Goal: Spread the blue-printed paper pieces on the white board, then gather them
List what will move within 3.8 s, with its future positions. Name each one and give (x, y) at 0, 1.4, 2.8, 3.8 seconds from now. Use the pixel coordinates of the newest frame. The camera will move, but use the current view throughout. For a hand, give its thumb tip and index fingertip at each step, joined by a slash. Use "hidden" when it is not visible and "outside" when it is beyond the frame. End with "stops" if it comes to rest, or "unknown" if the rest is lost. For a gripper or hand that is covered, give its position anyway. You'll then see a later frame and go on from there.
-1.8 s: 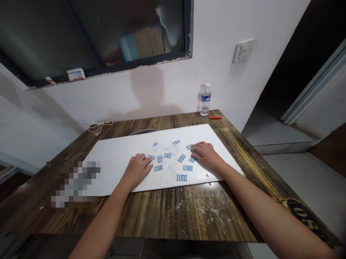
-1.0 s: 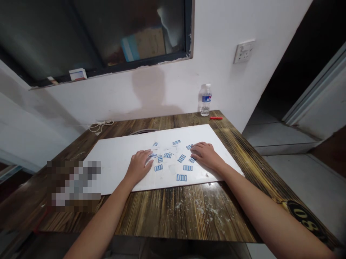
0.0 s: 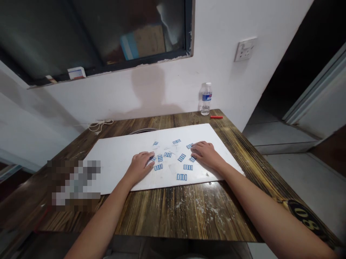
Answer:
left hand: (154, 162)/(156, 155) (155, 163)/(157, 159) (168, 181)/(174, 175) (172, 185)/(178, 175)
right hand: (192, 154)/(191, 152) (193, 153)/(191, 152) (185, 184)/(188, 184) (190, 185)/(188, 180)

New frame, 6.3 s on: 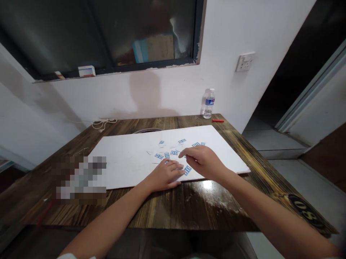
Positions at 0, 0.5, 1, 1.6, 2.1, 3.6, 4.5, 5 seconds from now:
blue-printed paper piece: (187, 170) (183, 170) (180, 176) (181, 162) (180, 157) (185, 157) (180, 155) (180, 154)
blue-printed paper piece: hidden hidden hidden (187, 166) (187, 154) (188, 154) hidden hidden
left hand: (180, 183)/(185, 173) (177, 175)/(178, 170) (177, 171)/(174, 174) (178, 156)/(177, 163) (183, 158)/(177, 152) (185, 158)/(181, 161) (181, 153)/(177, 157) (181, 153)/(177, 156)
right hand: (189, 156)/(179, 158) (187, 182)/(184, 171) (185, 181)/(188, 181) (187, 165)/(183, 166) (188, 159)/(184, 157) (187, 155)/(191, 158) (193, 150)/(194, 153) (199, 159)/(201, 156)

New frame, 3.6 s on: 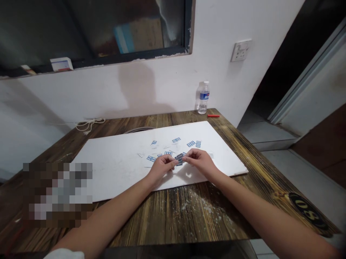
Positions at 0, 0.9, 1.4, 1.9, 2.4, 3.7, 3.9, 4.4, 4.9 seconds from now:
blue-printed paper piece: hidden hidden (195, 156) (193, 156) (184, 165) hidden hidden hidden hidden
left hand: (179, 161)/(175, 164) (175, 155)/(171, 159) stops
right hand: (182, 158)/(186, 160) (188, 152)/(189, 154) (194, 159)/(196, 156) (195, 158)/(192, 155) (180, 162)/(182, 163) (185, 156)/(185, 151) (183, 163)/(182, 153) (183, 160)/(184, 162) (187, 156)/(185, 158)

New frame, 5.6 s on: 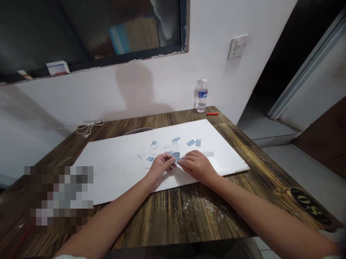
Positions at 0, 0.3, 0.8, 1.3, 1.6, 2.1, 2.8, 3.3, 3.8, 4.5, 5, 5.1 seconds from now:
blue-printed paper piece: (198, 142) (198, 142) (196, 147) (194, 150) (188, 150) (182, 151) (176, 155) hidden hidden hidden hidden hidden
blue-printed paper piece: (191, 143) (191, 143) (191, 143) (191, 143) (191, 143) (191, 143) (191, 143) (191, 143) (190, 144) (186, 155) stops
right hand: (181, 164)/(178, 164) (188, 153)/(184, 148) (199, 150)/(196, 148) (198, 151)/(193, 151) (193, 151)/(186, 150) (189, 157)/(182, 156) (183, 165)/(178, 166) (180, 163)/(176, 149) (185, 161)/(186, 147) (188, 158)/(184, 156) (191, 158)/(189, 159) (190, 156)/(192, 159)

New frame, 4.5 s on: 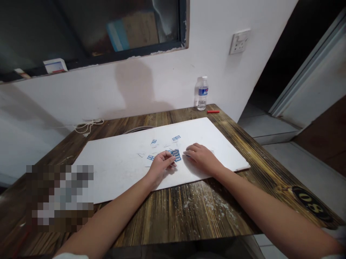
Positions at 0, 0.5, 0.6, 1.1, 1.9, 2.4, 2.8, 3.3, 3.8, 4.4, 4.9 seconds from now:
blue-printed paper piece: (176, 155) (177, 155) (176, 156) (176, 155) (175, 155) (165, 152) (169, 154) stops
blue-printed paper piece: (187, 153) (185, 152) (185, 152) (183, 150) (176, 153) hidden hidden hidden hidden hidden hidden
blue-printed paper piece: hidden hidden hidden hidden hidden (170, 154) (173, 155) (177, 157) stops
left hand: (177, 156)/(172, 158) (177, 157)/(172, 158) (177, 157)/(172, 158) (178, 157)/(173, 158) (176, 156)/(172, 157) (167, 152)/(163, 153) (170, 154)/(167, 155) stops
right hand: (188, 156)/(184, 154) (191, 156)/(190, 158) (191, 154)/(192, 157) (189, 155)/(184, 155) (182, 164)/(173, 159) (180, 164)/(175, 153) (172, 175)/(170, 157) (178, 163)/(184, 163) (181, 161)/(179, 160) (179, 164)/(178, 158) (182, 162)/(182, 160)

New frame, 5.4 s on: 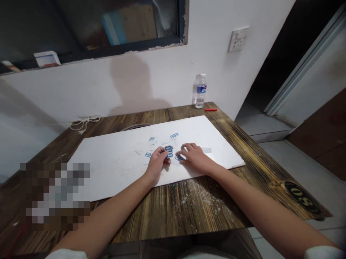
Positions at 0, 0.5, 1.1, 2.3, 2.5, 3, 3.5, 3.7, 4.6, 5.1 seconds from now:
blue-printed paper piece: (169, 151) (172, 153) (178, 157) (186, 148) (186, 148) (186, 150) (183, 151) (183, 151) (183, 152) (182, 154)
blue-printed paper piece: hidden hidden hidden (159, 164) (159, 164) (160, 164) hidden hidden (168, 151) (178, 155)
left hand: (170, 151)/(166, 153) (173, 152)/(169, 154) (179, 158)/(175, 159) (186, 176)/(185, 177) (184, 180)/(183, 181) (160, 170)/(162, 164) (159, 164)/(159, 165) (157, 164)/(159, 164) (168, 156)/(171, 153) (178, 159)/(176, 157)
right hand: (181, 162)/(177, 154) (180, 153)/(181, 153) (177, 156)/(179, 156) (184, 147)/(187, 151) (185, 147)/(188, 151) (184, 149)/(187, 152) (181, 151)/(184, 153) (181, 151)/(184, 153) (181, 152)/(184, 154) (181, 154)/(185, 156)

